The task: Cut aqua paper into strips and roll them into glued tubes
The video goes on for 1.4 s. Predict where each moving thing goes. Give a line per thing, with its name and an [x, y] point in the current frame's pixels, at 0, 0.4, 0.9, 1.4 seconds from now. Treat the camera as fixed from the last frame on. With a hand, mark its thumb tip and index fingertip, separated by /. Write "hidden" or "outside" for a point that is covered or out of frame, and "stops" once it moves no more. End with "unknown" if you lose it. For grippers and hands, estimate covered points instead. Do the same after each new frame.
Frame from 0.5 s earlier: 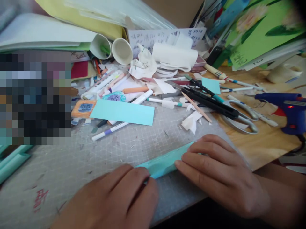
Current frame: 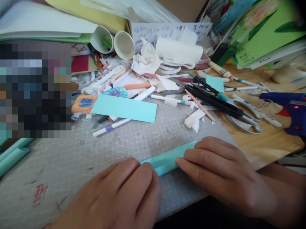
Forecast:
right hand: [195, 170]/[179, 165] [195, 170]/[180, 163] [186, 170]/[178, 167] [183, 160]/[178, 166]

